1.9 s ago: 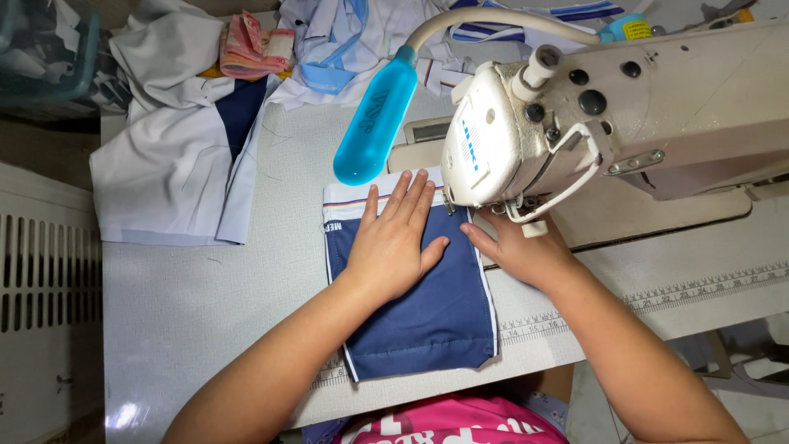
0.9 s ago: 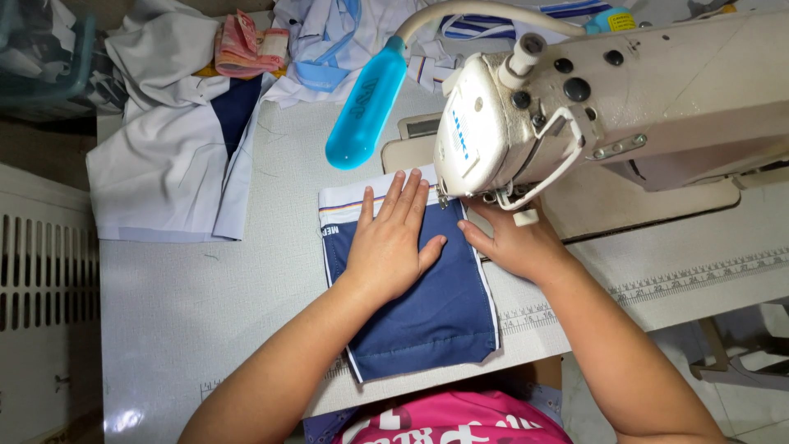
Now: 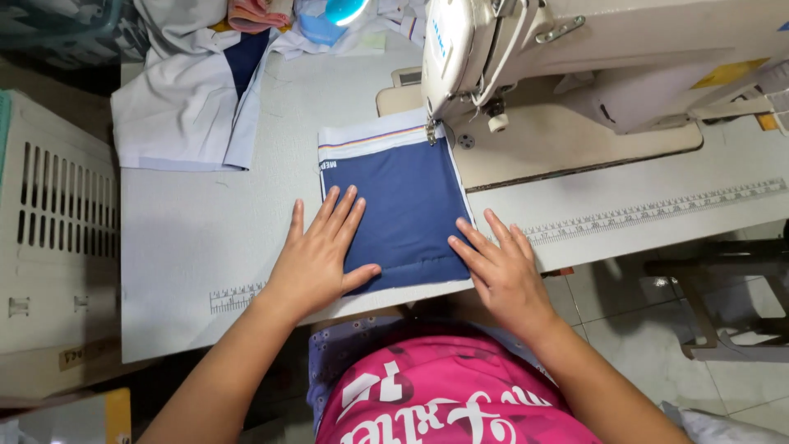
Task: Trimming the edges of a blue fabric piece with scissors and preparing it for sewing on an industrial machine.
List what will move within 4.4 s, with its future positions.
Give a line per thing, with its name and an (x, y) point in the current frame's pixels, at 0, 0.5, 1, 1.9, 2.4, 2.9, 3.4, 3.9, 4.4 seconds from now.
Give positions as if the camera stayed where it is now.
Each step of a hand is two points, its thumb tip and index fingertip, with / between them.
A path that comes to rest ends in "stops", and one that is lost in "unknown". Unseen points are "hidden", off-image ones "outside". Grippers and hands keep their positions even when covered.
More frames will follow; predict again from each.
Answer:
left hand: (383, 267)/(364, 202) (361, 330)/(363, 272) (334, 175)/(335, 156) (294, 79)/(289, 43) unknown
right hand: (468, 261)/(449, 237) (474, 292)/(467, 254) (473, 289)/(469, 256) (475, 283)/(474, 250) (483, 283)/(480, 251) (479, 284)/(476, 252) (476, 285)/(471, 252) (471, 287)/(466, 253) (468, 288)/(463, 252)

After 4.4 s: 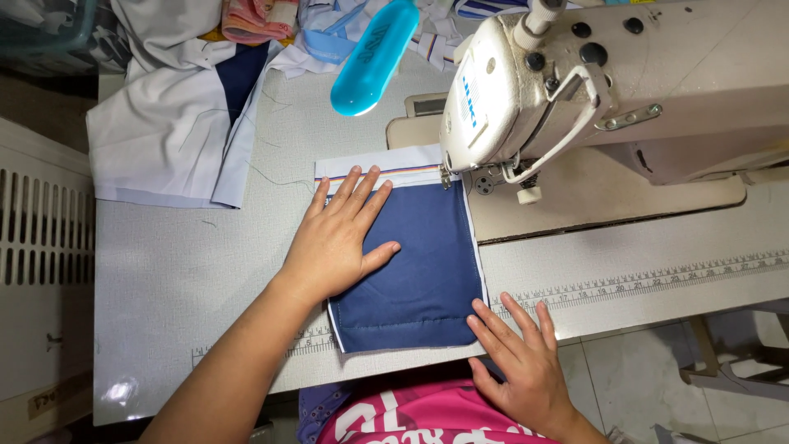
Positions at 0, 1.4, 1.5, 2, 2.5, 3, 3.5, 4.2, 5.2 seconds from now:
navy blue fabric piece with white striped band: (403, 250) (395, 205) (395, 199) (385, 178) (385, 157) (384, 148) (383, 149) (381, 155) (378, 152)
pile of white and light blue fabric scraps: (345, 31) (345, 31) (345, 31) (345, 31) (345, 31) (345, 31) (345, 31) outside (367, 1)
right hand: (471, 355)/(470, 320) (446, 325)/(458, 272) (445, 320)/(457, 268) (442, 307)/(454, 252) (441, 287)/(453, 229) (444, 275)/(459, 218) (441, 272)/(456, 215) (441, 280)/(452, 222) (337, 238)/(339, 167)

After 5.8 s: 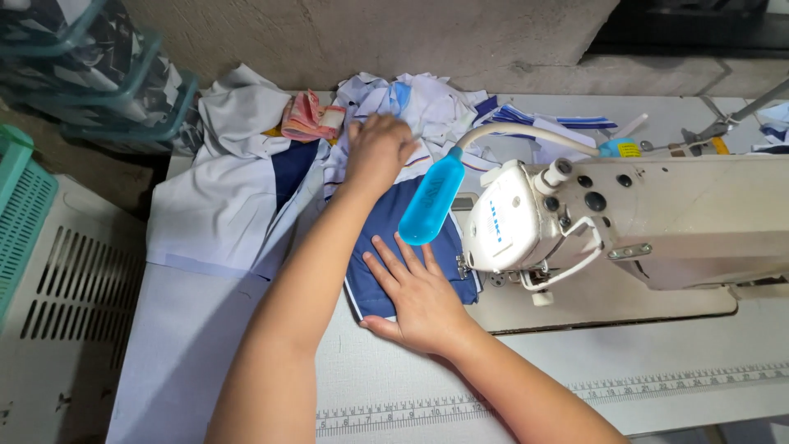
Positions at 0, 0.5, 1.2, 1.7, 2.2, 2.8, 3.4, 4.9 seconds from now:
navy blue fabric piece with white striped band: (404, 241) (409, 250) (403, 252) (403, 248) (404, 243) (410, 239) (409, 240) (396, 286)
left hand: (413, 143)/(408, 138) (421, 200)/(435, 162) (347, 179)/(333, 163) (436, 213)/(431, 184) (412, 196)/(408, 161) (411, 197)/(389, 160) (382, 225)/(345, 184) (390, 338)/(369, 321)
right hand: (362, 323)/(366, 257) (367, 326)/(371, 261) (372, 339)/(368, 272) (527, 250)/(528, 235) (438, 168)/(448, 163) (422, 157)/(439, 154) (429, 187)/(423, 160) (519, 289)/(496, 287)

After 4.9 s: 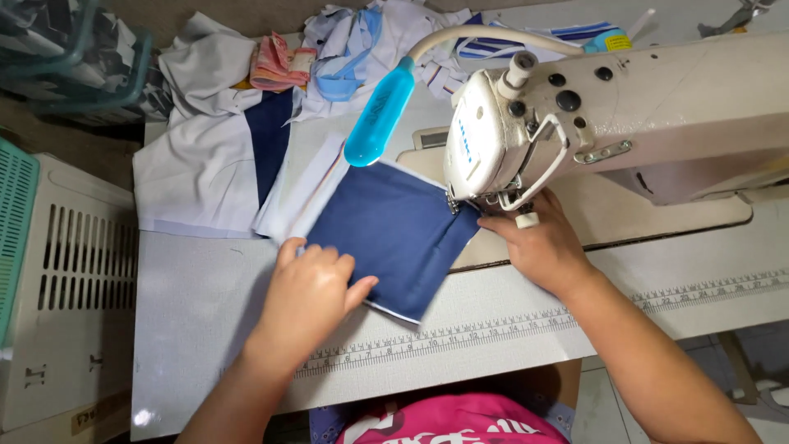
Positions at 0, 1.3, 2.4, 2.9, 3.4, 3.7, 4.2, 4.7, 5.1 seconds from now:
navy blue fabric piece with white striped band: (376, 232) (407, 276) (403, 279) (403, 278) (405, 276) (410, 266) (410, 271) (411, 274) (405, 272)
left hand: (373, 283)/(351, 268) (441, 272)/(448, 230) (442, 277)/(452, 236) (441, 275)/(450, 234) (444, 276)/(449, 225) (442, 265)/(443, 213) (428, 265)/(418, 206) (410, 260)/(388, 208) (418, 262)/(403, 209)
right hand: (504, 223)/(481, 224) (474, 289)/(468, 248) unknown

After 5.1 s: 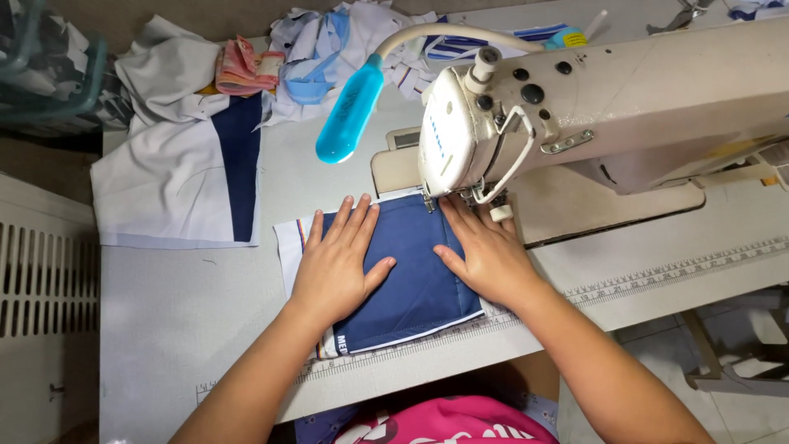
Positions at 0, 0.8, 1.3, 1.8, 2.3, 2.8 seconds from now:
navy blue fabric piece with white striped band: (382, 271) (380, 269) (379, 275) (380, 277) (390, 287) (389, 282)
left hand: (395, 261)/(377, 208) (392, 262)/(374, 206) (379, 310)/(362, 250) (350, 365)/(350, 344) (355, 377)/(352, 371) (389, 307)/(362, 251)
right hand: (438, 249)/(442, 201) (440, 249)/(442, 201) (449, 356)/(448, 304) (466, 319)/(461, 309) (491, 332)/(480, 333) (484, 339)/(477, 326)

